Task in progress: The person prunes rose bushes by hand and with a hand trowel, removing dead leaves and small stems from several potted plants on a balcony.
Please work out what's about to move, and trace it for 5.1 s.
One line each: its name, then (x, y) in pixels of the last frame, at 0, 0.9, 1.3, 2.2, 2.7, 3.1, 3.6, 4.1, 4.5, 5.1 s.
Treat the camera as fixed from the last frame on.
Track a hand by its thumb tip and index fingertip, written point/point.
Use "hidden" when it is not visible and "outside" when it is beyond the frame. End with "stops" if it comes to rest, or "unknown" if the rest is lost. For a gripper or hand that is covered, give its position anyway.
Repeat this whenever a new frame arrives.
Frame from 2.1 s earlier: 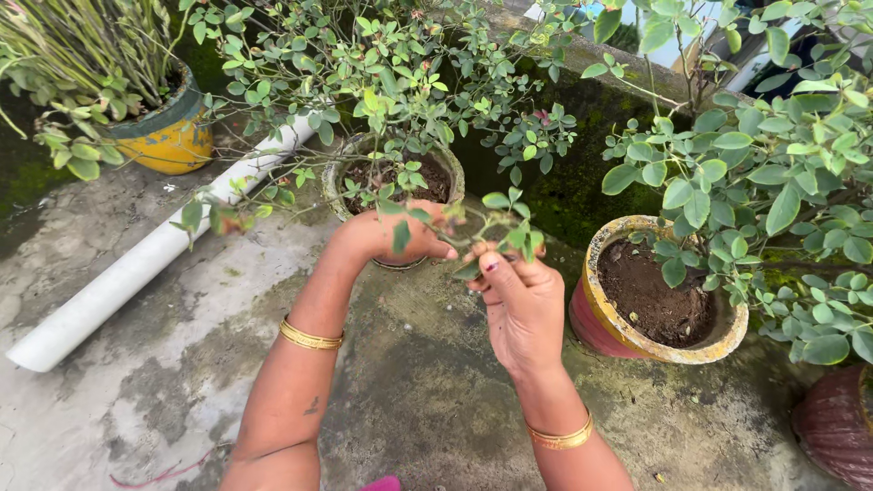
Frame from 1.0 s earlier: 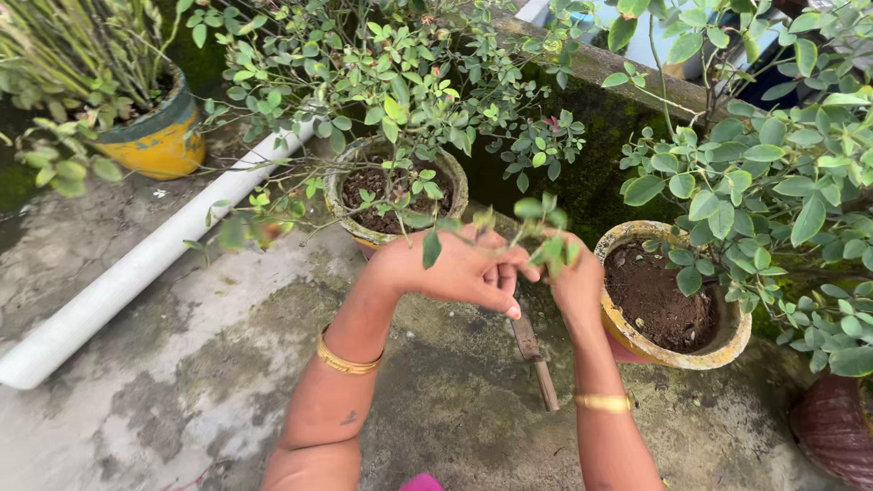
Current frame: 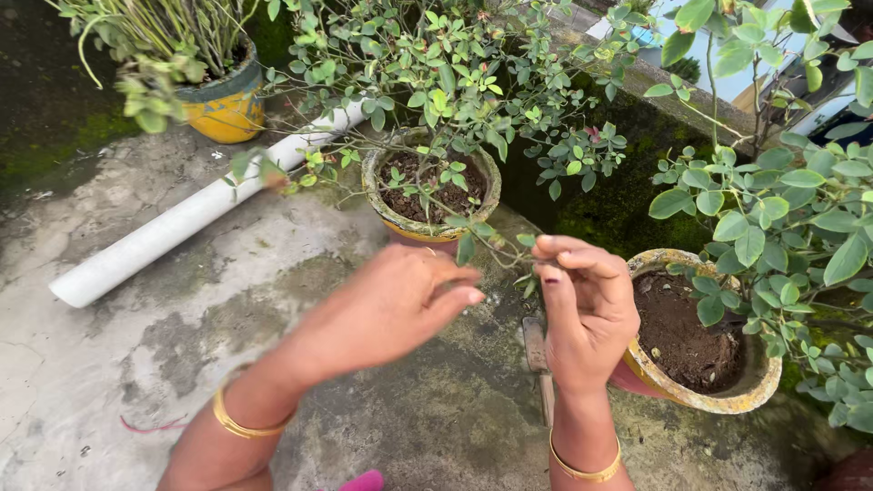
left hand: (473, 297)/(471, 277) (488, 300)/(496, 301) (489, 315)/(493, 325) (488, 326)/(488, 334) (471, 337)/(464, 347) (448, 374)/(433, 381) (442, 379)/(426, 385) (436, 377)/(430, 373) stops
right hand: (551, 271)/(565, 259) (514, 316)/(521, 295) (512, 320)/(520, 306) (502, 324)/(504, 315) (547, 272)/(548, 250) (546, 213)/(538, 198) (411, 193)/(409, 203) (430, 221)/(425, 221) (436, 221)/(429, 216) (451, 229)/(447, 231)

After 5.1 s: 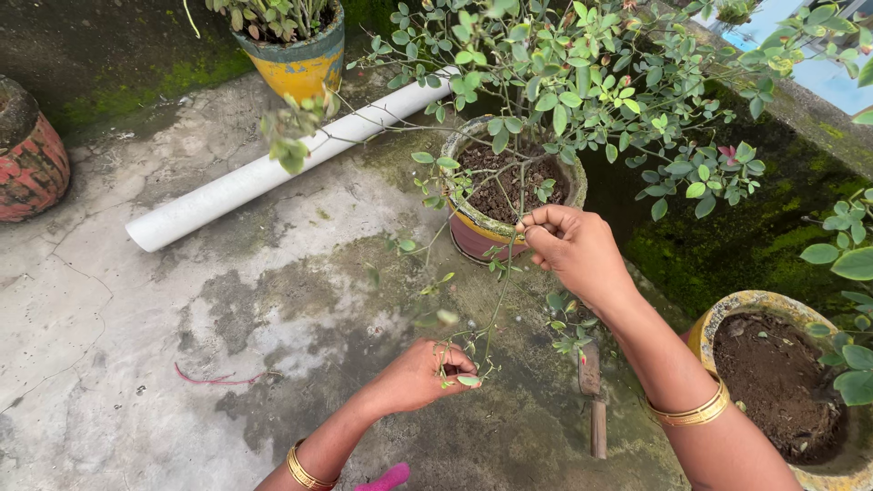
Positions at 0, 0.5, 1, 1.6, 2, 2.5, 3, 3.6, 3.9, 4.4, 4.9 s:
left hand: (477, 387)/(471, 380) (472, 383)/(467, 377) (448, 370)/(441, 366) (465, 381)/(455, 379) (465, 380)/(462, 376) (465, 224)/(473, 207) (504, 145)/(501, 128) (519, 159)/(514, 151) (516, 157)/(515, 148) (519, 167)/(520, 158) (469, 165)/(472, 173)
right hand: (526, 232)/(520, 232) (536, 231)/(525, 223) (592, 265)/(581, 258) (565, 230)/(566, 212) (526, 201)/(527, 185) (541, 165)/(542, 155) (544, 150)/(545, 133) (538, 152)/(547, 147) (531, 146)/(537, 144) (581, 132)/(574, 125) (601, 239)/(605, 234)

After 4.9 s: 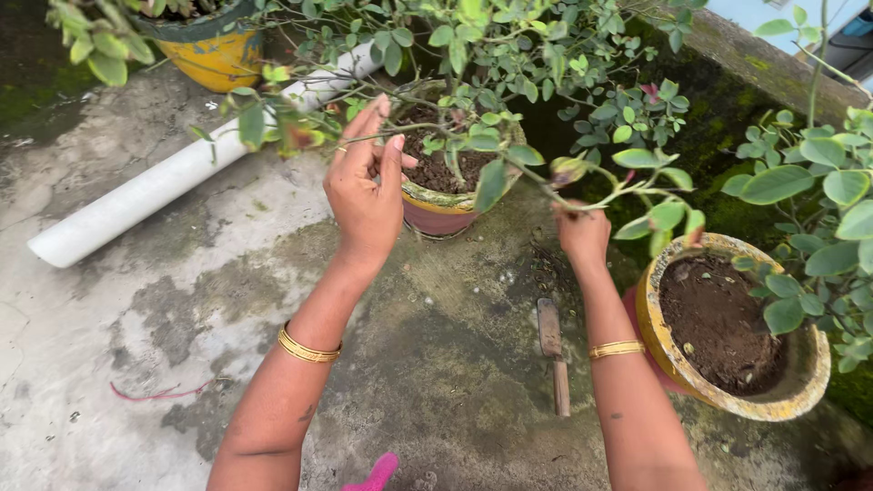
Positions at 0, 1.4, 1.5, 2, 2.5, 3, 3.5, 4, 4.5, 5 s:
small thin rose twig: hidden hidden hidden hidden hidden hidden (387, 212) (344, 170) (340, 122) (335, 142)
left hand: (397, 140)/(402, 149) (345, 166)/(336, 153) (350, 167)/(338, 160) (368, 184)/(376, 166) (400, 194)/(407, 181) (401, 188)/(404, 175) (386, 214)/(389, 209) (329, 179)/(326, 169) (313, 108)/(322, 113) (305, 81)/(315, 70)
right hand: (558, 211)/(562, 205) (384, 169)/(395, 120) (386, 172)/(399, 128) (394, 182)/(398, 136) (424, 186)/(431, 171) (432, 191)/(438, 184) (449, 186)/(458, 176) (489, 174)/(498, 165) (491, 176)/(497, 169) (464, 172)/(473, 165)

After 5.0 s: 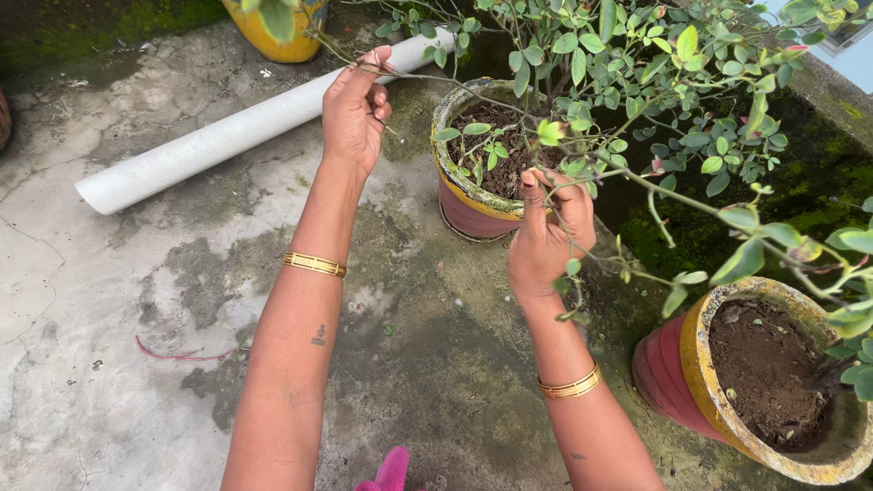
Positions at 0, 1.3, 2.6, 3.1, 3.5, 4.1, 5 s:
left hand: (371, 63)/(382, 53) (451, 156)/(449, 153) (454, 239)/(465, 241) (489, 296)/(489, 279) (482, 295)/(485, 286) (481, 287)/(485, 281) (454, 162)/(419, 164)
right hand: (529, 180)/(540, 173) (469, 197)/(466, 186) (454, 265)/(459, 249) (531, 314)/(530, 307) (600, 322)/(614, 305) (550, 379)/(581, 370) (524, 222)/(531, 208)

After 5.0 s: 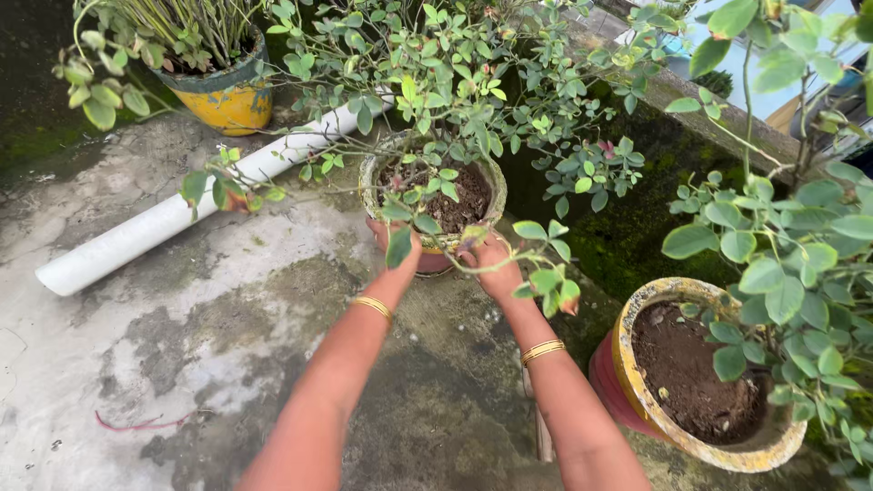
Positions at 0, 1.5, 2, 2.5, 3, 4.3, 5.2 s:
rose bush in a red pot with a weathered yellow rim: (432, 200) (440, 195) (444, 193) (441, 192) (445, 184) (441, 203) (439, 201)
left hand: (399, 209)/(368, 215) (385, 206)/(358, 181) (388, 200)/(366, 174) (392, 194)/(357, 162) (402, 192)/(376, 163) (405, 210)/(390, 201) (393, 212)/(379, 187)
right hand: (464, 255)/(470, 242) (419, 244)/(437, 230) (415, 242)/(434, 228) (423, 250)/(432, 223) (424, 243)/(435, 223) (438, 260)/(437, 242) (434, 261)/(432, 241)

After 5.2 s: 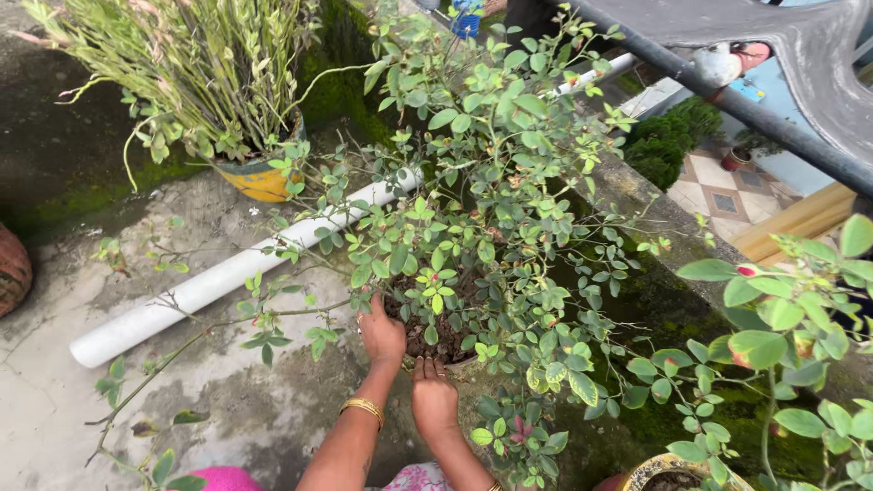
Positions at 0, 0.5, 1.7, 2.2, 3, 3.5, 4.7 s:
left hand: (387, 325)/(375, 296) (395, 326)/(381, 296) (395, 324)/(390, 296) (386, 321)/(381, 289) (386, 317)/(377, 293) (390, 311)/(378, 289) (473, 395)/(476, 387)
right hand: (424, 384)/(424, 360) (428, 368)/(427, 361) (496, 275)/(507, 270) (472, 320)/(481, 318) (599, 441)/(598, 436) (630, 460)/(636, 445) (608, 459)/(652, 429)

